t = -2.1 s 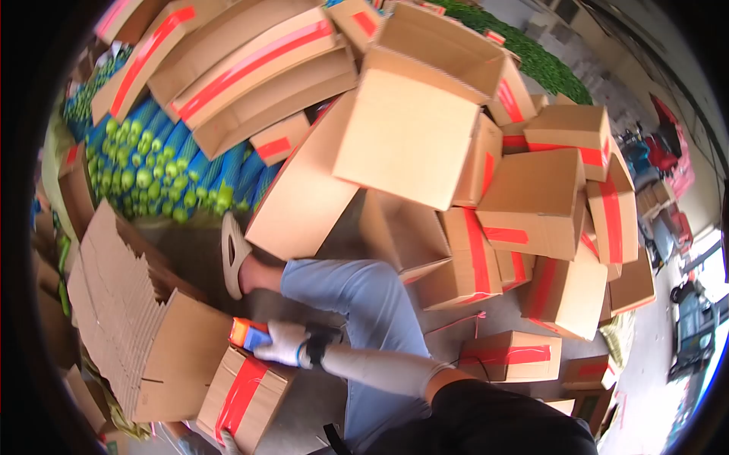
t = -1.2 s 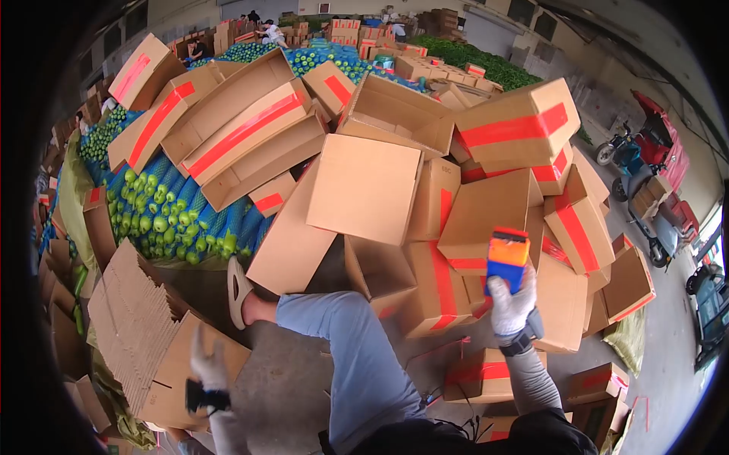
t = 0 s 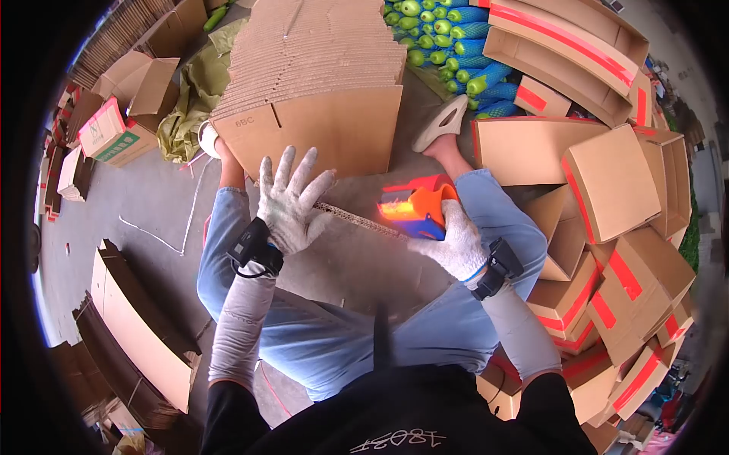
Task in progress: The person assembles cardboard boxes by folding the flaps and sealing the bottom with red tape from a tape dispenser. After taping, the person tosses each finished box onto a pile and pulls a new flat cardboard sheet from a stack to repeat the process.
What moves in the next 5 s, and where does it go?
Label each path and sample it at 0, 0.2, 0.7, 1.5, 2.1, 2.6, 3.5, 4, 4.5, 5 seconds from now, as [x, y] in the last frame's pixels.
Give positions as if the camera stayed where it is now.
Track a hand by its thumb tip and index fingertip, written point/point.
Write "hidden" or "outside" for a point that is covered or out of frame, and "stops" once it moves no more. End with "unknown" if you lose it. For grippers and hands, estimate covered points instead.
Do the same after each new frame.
blue and orange tape dispenser: [417, 208] [408, 214] [417, 190] [446, 166] [443, 176] [476, 164] [402, 188] [373, 191] [356, 195] [350, 196]
brown cardboard box: [353, 218] [336, 220] [348, 208] [357, 205] [358, 200] [357, 200] [346, 206] [317, 216] [317, 216] [337, 213]
left hand: [324, 215]/[324, 170] [302, 190]/[238, 182] [296, 198]/[280, 197] [283, 229]/[278, 192] [368, 246]/[332, 247] [358, 204]/[339, 216] [361, 224]/[340, 188] [324, 190]/[347, 175] [250, 207]/[261, 201] [309, 189]/[293, 180]
right hand: [412, 243]/[434, 203] [408, 251]/[431, 207] [416, 220]/[437, 183] [435, 170]/[444, 172] [471, 182]/[438, 158] [521, 174]/[474, 147] [425, 190]/[406, 174] [376, 195]/[379, 187] [360, 193]/[364, 189] [356, 193]/[363, 191]

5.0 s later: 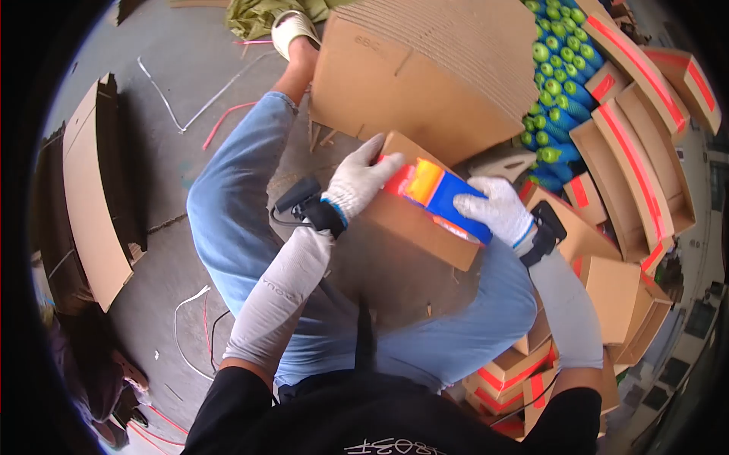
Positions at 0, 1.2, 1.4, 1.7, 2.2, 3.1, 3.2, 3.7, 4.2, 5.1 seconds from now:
blue and orange tape dispenser: [444, 199] [466, 244] [465, 237] [494, 251] [585, 410] [479, 325] [454, 321] [541, 251] [452, 254] [529, 234]
brown cardboard box: [416, 205] [424, 210] [417, 207] [416, 205] [626, 333] [654, 400] [654, 400] [654, 400] [654, 400] hidden
brown cardboard box: [404, 91] [404, 91] [404, 91] [404, 91] [408, 96] [414, 106] [410, 105] [393, 209] [359, 193] [416, 206]
left hand: [397, 160]/[374, 136] [386, 159]/[373, 147] [376, 155]/[368, 152] [387, 149]/[374, 150] [593, 278]/[590, 248] [410, 78]/[442, 46] [418, 95]/[447, 56] [402, 224]/[411, 205] [371, 123]/[348, 97] [365, 186]/[384, 151]
right hand: [457, 203]/[456, 201] [468, 242]/[474, 252] [451, 236]/[459, 247] [501, 249]/[493, 262] [577, 416]/[589, 408] [492, 339]/[473, 317] [471, 333]/[453, 309] [511, 273]/[545, 264] [429, 293]/[463, 265] [501, 248]/[526, 254]

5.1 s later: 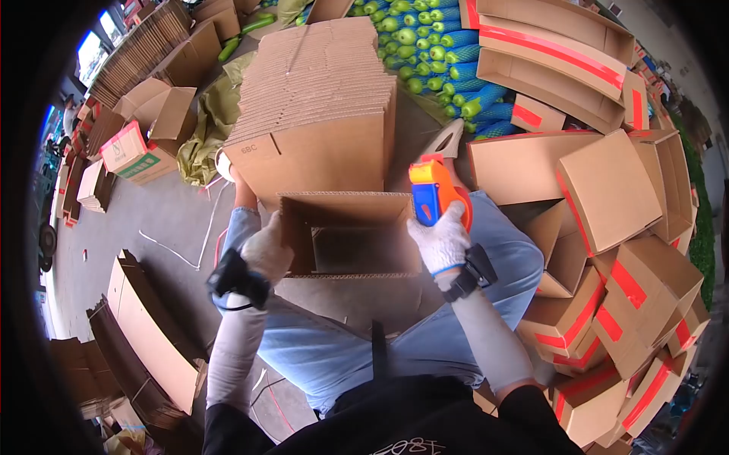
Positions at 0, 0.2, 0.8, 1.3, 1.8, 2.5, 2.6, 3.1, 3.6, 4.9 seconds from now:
blue and orange tape dispenser: [436, 193] [446, 201] [371, 232] [406, 259] [391, 269] [357, 247] [356, 248] [328, 254] [324, 250] [422, 254]
brown cardboard box: [347, 233] [358, 239] [349, 245] [354, 242] [347, 256] [337, 258] [337, 258] [337, 258] [345, 257] [351, 263]
left hand: [279, 242]/[281, 215] [313, 242]/[307, 220] [340, 283]/[317, 271] [339, 233]/[338, 207] [344, 280]/[327, 241] [311, 253]/[312, 233] [299, 244]/[324, 236] [250, 238]/[265, 237] [290, 234]/[299, 234] [298, 241]/[305, 248]
right hand: [415, 222]/[451, 211] [425, 224]/[447, 217] [383, 251]/[383, 227] [417, 280]/[412, 255] [397, 289]/[398, 268] [364, 253]/[365, 240] [366, 259]/[369, 249] [337, 259]/[344, 249] [329, 249]/[334, 246] [412, 267]/[425, 267]

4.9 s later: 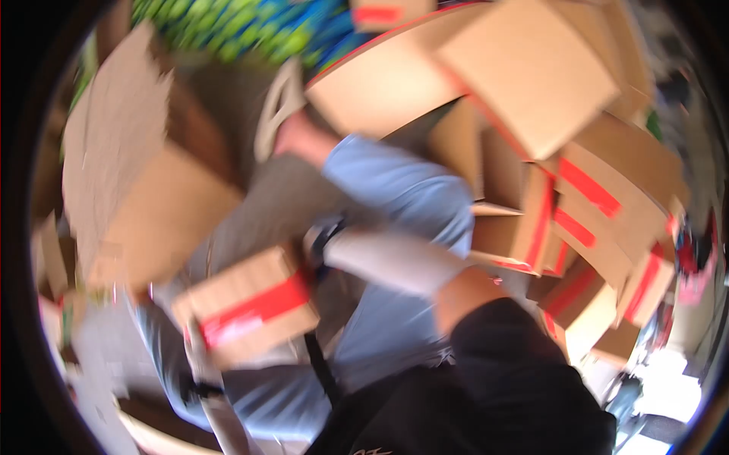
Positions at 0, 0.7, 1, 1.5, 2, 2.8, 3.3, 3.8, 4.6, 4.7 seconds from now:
blue and orange tape dispenser: [316, 245] [577, 334] hidden [319, 342] [293, 293] [246, 298] [264, 248] [284, 271] [239, 288] [226, 321]
brown cardboard box: [247, 309] [336, 106] [671, 141] stops
brown cardboard box: [165, 222] [165, 222] [165, 222] [166, 217] [183, 262] [232, 309] [229, 292] [222, 304] [215, 304] [211, 298]
left hand: [191, 323]/[202, 319] [173, 311]/[155, 215] unknown
right hand: [313, 266]/[327, 256] [528, 390]/[589, 315] unknown

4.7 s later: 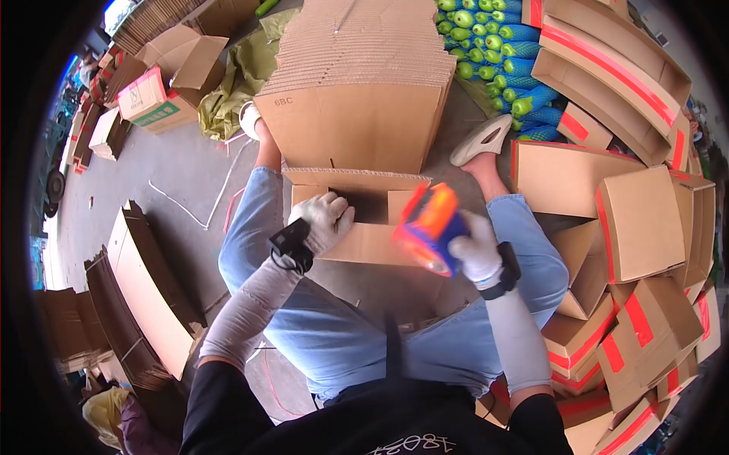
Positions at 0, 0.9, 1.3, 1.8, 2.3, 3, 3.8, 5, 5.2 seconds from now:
blue and orange tape dispenser: [431, 230] [387, 207] [372, 217] [350, 218] [342, 218] [484, 248] [460, 232] [509, 301] [407, 308]
brown cardboard box: [359, 216] [347, 228] [343, 232] [343, 232] [354, 231] [362, 231] [381, 233] [714, 299] [714, 299]
left hand: [346, 211]/[344, 203] [342, 246]/[326, 206] [298, 216]/[326, 207] [231, 208]/[245, 201] [291, 208]/[283, 205] [314, 203]/[304, 193] [309, 205]/[313, 213] [339, 122]/[331, 90] [325, 122]/[316, 86]
right hand: [448, 243]/[440, 222] [402, 201]/[398, 194] [380, 224]/[386, 213] [354, 224]/[363, 216] [348, 219]/[356, 213] [480, 250]/[500, 249] [458, 231]/[463, 240] [536, 311]/[517, 295] [440, 310]/[411, 301]

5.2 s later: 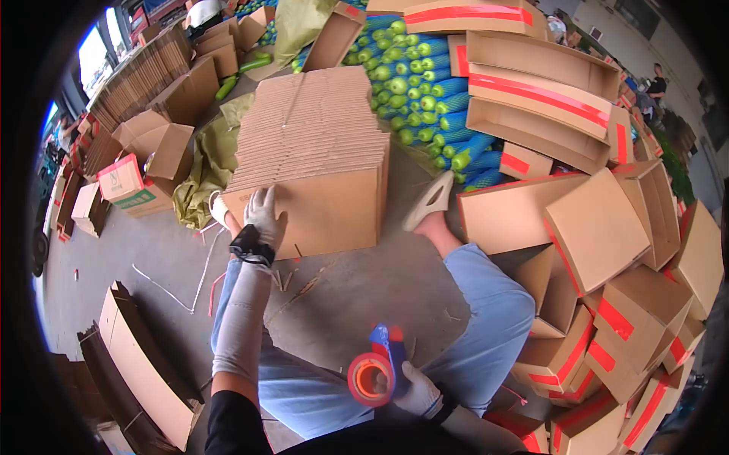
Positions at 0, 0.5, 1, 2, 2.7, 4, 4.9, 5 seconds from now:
blue and orange tape dispenser: [378, 366] [408, 315] [386, 302] [435, 285] [450, 346] [376, 313] [415, 329] [412, 339]
brown cardboard box: [308, 214] [321, 242] [337, 310] [347, 317] [376, 315] [353, 315] stops
left hand: [283, 216]/[272, 185] [280, 250]/[275, 239] [314, 298]/[313, 266] [277, 331]/[275, 296] [314, 304]/[318, 281] [353, 356]/[336, 349] [312, 272]/[298, 239] [318, 283]/[310, 253]
right hand: [406, 363]/[381, 360] [404, 344]/[403, 318] [382, 334]/[398, 293] [415, 311]/[440, 295] [475, 362]/[457, 331] [392, 323]/[385, 310] [427, 343]/[423, 325] [420, 354]/[421, 333]

